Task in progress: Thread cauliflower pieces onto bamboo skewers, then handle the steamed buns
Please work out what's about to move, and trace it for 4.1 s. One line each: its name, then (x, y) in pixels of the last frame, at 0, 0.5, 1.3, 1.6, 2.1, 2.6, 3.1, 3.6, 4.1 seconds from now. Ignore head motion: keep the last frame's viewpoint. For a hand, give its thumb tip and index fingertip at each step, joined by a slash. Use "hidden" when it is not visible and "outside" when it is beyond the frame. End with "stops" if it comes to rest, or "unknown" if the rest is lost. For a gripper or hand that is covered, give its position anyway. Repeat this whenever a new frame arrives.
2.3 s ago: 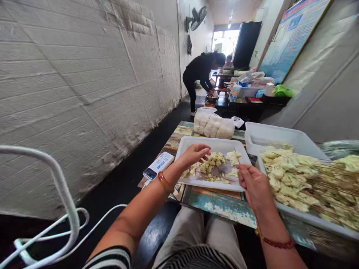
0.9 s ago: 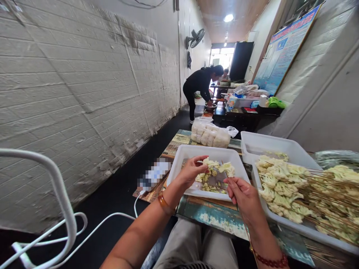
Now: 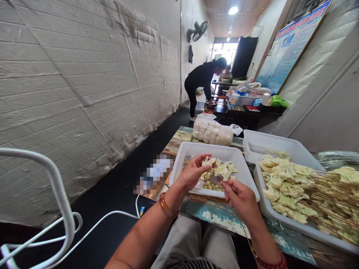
bamboo skewer with cauliflower: (227, 179) (224, 180) (223, 180) (223, 181) (223, 180) (226, 180) (223, 181) (223, 179) (218, 177)
cauliflower floret: (209, 162) (208, 162) (208, 163) (209, 163) (213, 165) (214, 165) (209, 165) (215, 170) (211, 167)
left hand: (214, 168)/(213, 156) (214, 169)/(211, 155) (212, 166)/(211, 155) (213, 167)/(212, 156) (216, 168)/(215, 159) (210, 161)/(214, 162) (214, 167)/(211, 168) (217, 170)/(213, 171) (211, 164)/(209, 166)
right hand: (221, 184)/(222, 193) (220, 185)/(221, 194) (220, 185)/(224, 197) (220, 185)/(226, 198) (221, 184)/(227, 197) (222, 184)/(223, 194) (222, 186)/(224, 197) (221, 185)/(226, 199) (218, 188)/(216, 185)

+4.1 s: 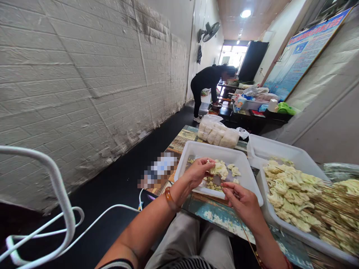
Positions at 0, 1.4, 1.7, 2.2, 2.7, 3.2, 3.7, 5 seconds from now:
bamboo skewer with cauliflower: (223, 178) (235, 173) (241, 171) (242, 174) (237, 174) (230, 178) (226, 181) (226, 181)
cauliflower floret: (217, 167) (229, 165) (239, 160) (237, 161) (235, 164) (226, 167) (222, 170) (222, 171)
cauliflower floret: hidden hidden hidden hidden (219, 163) (211, 162) (210, 162) (216, 163)
left hand: (219, 164)/(215, 166) (213, 154)/(213, 155) (215, 160)/(216, 160) (215, 165)/(216, 167) (224, 157)/(217, 159) (216, 165)/(214, 160) (215, 160)/(212, 159) (216, 163)/(216, 160)
right hand: (223, 188)/(220, 185) (235, 178)/(233, 182) (241, 177)/(236, 179) (243, 178)/(236, 181) (240, 180)/(233, 183) (233, 183)/(228, 188) (229, 187)/(226, 193) (229, 186)/(226, 192)

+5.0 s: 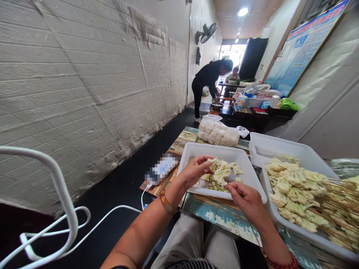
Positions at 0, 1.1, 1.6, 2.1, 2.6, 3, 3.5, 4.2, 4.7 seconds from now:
cauliflower floret: (214, 164) (215, 166) (214, 165) (211, 166) (211, 165) (219, 161) (216, 162) (218, 161) (222, 163)
left hand: (214, 163)/(214, 161) (216, 169)/(214, 168) (213, 161)/(216, 165) (211, 163)/(209, 166) (208, 157)/(210, 161) (204, 153)/(208, 158) (205, 154)/(213, 160) (218, 161)/(217, 165) (222, 163)/(222, 167)

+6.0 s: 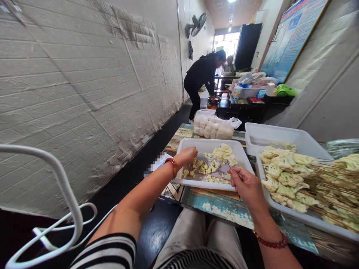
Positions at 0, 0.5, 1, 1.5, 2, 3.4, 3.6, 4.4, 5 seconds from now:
bamboo skewer with cauliflower: (229, 164) (227, 164) (220, 171) (217, 172) (217, 173) (216, 172) (215, 172) stops
cauliflower floret: (227, 155) (224, 155) (216, 164) (213, 165) stops
cauliflower floret: (222, 152) (221, 152) (211, 159) (208, 161) stops
small cauliflower floret: (195, 159) (202, 153) (201, 155) stops
left hand: (191, 160)/(195, 160) (204, 157)/(205, 149) (203, 160)/(204, 152) (199, 156)/(201, 147) (199, 155)/(200, 149) (198, 154)/(201, 149) (201, 156)/(202, 153) (201, 161)/(201, 154) (200, 156)/(202, 150)
right hand: (231, 171)/(229, 177) (231, 174)/(227, 178) (223, 179)/(222, 186) (222, 180)/(221, 187) (221, 180)/(220, 186) (221, 180)/(220, 186) (221, 180)/(220, 186) (219, 183)/(217, 187) (217, 183)/(216, 188)

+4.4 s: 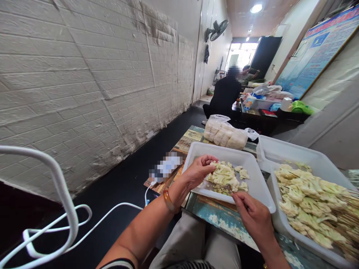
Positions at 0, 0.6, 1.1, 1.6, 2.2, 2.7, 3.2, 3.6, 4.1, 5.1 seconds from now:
bamboo skewer with cauliflower: (228, 185) (228, 184) (227, 168) (228, 168) (234, 169) (231, 170) (233, 173) (233, 173) (233, 174) (234, 177)
cauliflower floret: (225, 178) (226, 176) (228, 161) (228, 160) (234, 160) (232, 164) (233, 166) (233, 166) (232, 167) (234, 171)
cauliflower floret: (221, 172) (222, 170) (225, 155) (226, 155) (231, 155) (229, 157) (230, 159) (231, 160) (229, 161) (230, 165)
small cauliflower floret: (215, 165) (216, 163) (222, 149) (223, 149) (229, 149) (225, 151) (228, 152) (227, 152) (226, 153) (227, 156)
left hand: (219, 169)/(217, 161) (218, 164)/(218, 158) (227, 167)/(226, 168) (233, 164)/(229, 165) (240, 167)/(237, 167) (231, 161)/(231, 161) (233, 157)/(231, 158) (234, 161)/(232, 160) (227, 151)/(227, 151) (232, 156)/(227, 154)
right hand: (235, 196)/(231, 199) (234, 196)/(230, 200) (228, 179)/(225, 181) (229, 181)/(224, 181) (235, 180)/(231, 188) (232, 181)/(229, 191) (233, 183)/(231, 194) (232, 183)/(231, 193) (232, 184)/(229, 192) (232, 186)/(232, 198)

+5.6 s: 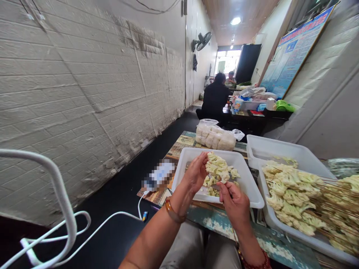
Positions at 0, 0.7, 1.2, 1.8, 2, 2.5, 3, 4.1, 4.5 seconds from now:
bamboo skewer with cauliflower: (220, 176) (215, 178) (216, 177) (219, 175) (219, 175) (223, 175) (257, 170) (247, 161) (246, 162)
cauliflower floret: (220, 170) (216, 172) (217, 171) (221, 169) (220, 169) (223, 170) (260, 163) (254, 156) (253, 158)
cauliflower floret: (217, 164) (213, 166) (215, 164) (218, 162) (216, 162) (220, 161) (260, 156) (255, 151) (255, 152)
small cauliflower floret: (211, 158) (206, 159) (207, 158) (211, 156) (210, 156) (215, 155) (261, 148) stops
left hand: (208, 153)/(214, 155) (211, 159)/(212, 157) (214, 156)/(213, 156) (214, 160)/(214, 160) (218, 161)/(216, 158) (222, 159)/(221, 158) (262, 202)/(258, 205) (237, 176)/(235, 179) (236, 177)/(235, 179)
right hand: (220, 184)/(218, 194) (219, 189)/(215, 190) (220, 186)/(217, 191) (222, 185)/(218, 188) (221, 183)/(216, 188) (222, 185)/(219, 189) (252, 183)/(246, 183) (355, 171)/(340, 171) (325, 172)/(317, 174)

